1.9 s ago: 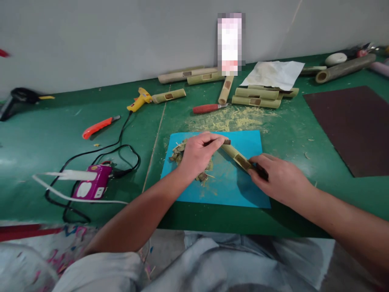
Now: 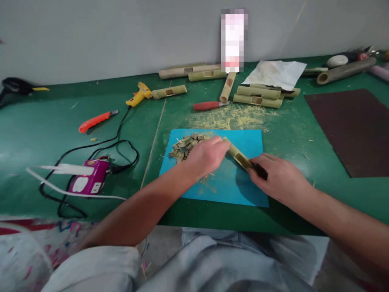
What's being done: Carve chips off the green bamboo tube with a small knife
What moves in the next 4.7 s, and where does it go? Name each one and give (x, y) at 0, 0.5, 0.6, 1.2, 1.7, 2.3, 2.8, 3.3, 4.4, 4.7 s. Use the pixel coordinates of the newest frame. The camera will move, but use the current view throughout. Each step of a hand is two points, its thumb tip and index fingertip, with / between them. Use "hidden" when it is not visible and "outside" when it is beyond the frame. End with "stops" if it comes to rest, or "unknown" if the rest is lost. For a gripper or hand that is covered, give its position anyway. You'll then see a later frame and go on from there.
left hand: (227, 147)/(228, 149) (226, 149)/(228, 149) (226, 148)/(228, 149) (228, 149)/(229, 150) (231, 152)/(233, 151) (230, 150)/(231, 148) (234, 155)/(237, 151) (233, 155)/(237, 152) (229, 150)/(231, 149) (229, 150)/(231, 149)

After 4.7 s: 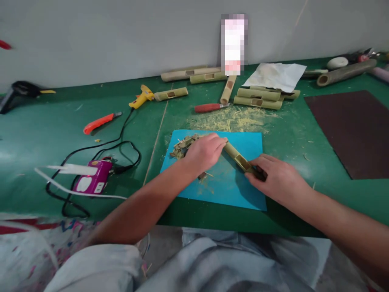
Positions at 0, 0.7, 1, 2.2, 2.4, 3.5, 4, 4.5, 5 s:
left hand: (229, 152)/(230, 151) (228, 152)/(230, 150) (228, 153)/(230, 152) (231, 155)/(234, 152) (231, 156)/(234, 152) (226, 152)/(228, 149) (226, 152)/(227, 150) (227, 154)/(230, 153) (224, 146)/(227, 142)

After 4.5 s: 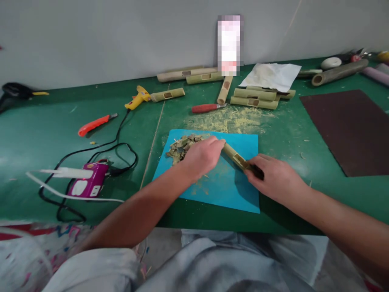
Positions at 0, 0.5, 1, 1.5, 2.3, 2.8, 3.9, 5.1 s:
left hand: (225, 154)/(228, 153) (222, 146)/(225, 142) (226, 151)/(228, 148) (227, 153)/(229, 149) (227, 149)/(228, 147) stops

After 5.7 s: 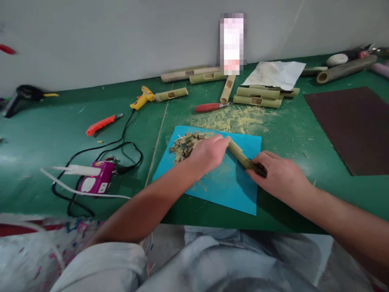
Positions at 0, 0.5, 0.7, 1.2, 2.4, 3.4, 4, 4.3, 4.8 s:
left hand: (229, 148)/(232, 144) (227, 147)/(230, 144) (227, 147)/(230, 143) (227, 149)/(231, 145) (227, 151)/(230, 149) (227, 152)/(231, 149) (227, 152)/(229, 150) (227, 153)/(230, 149) (222, 143)/(225, 139)

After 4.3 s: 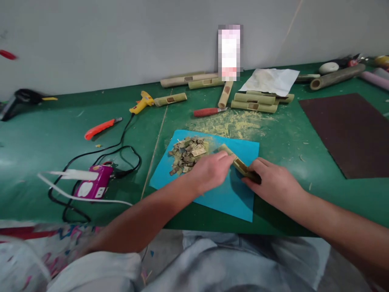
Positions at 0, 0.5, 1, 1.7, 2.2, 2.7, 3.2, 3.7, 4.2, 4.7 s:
small dark knife: hidden (219, 146) (219, 148) (213, 144) (211, 140) (211, 142) (211, 145) stops
left hand: (225, 155)/(229, 152) (220, 146)/(223, 142) (221, 147)/(224, 142) (219, 140)/(223, 140) (214, 137)/(217, 140) (216, 139)/(218, 141) (217, 142)/(218, 142) (217, 143)/(222, 141) stops
right hand: (248, 176)/(252, 176) (248, 175)/(249, 172) (247, 173)/(251, 167) (245, 176)/(249, 171) (244, 177)/(248, 170) stops

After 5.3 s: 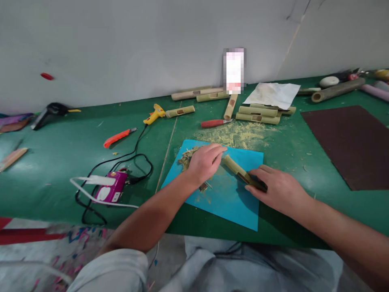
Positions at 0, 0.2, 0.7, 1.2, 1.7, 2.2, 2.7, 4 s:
green bamboo tube with slot: (244, 174) (244, 174) (243, 174) (243, 175) (243, 176) (243, 176) (242, 172) (263, 167)
blue mat: (215, 179) (215, 179) (215, 179) (215, 179) (215, 179) (215, 179) (215, 179) (236, 168)
left hand: (222, 152)/(227, 149) (223, 153)/(227, 150) (222, 152)/(227, 150) (223, 154)/(227, 149) (224, 156)/(227, 150) (224, 156)/(225, 156) (174, 148)/(172, 143) (193, 156)/(193, 153)
right hand: (249, 184)/(251, 180) (249, 184)/(251, 180) (249, 184)/(251, 180) (248, 186)/(249, 179) (248, 187)/(250, 180) (248, 188)/(249, 181) (250, 183)/(248, 177) (276, 178)/(273, 174)

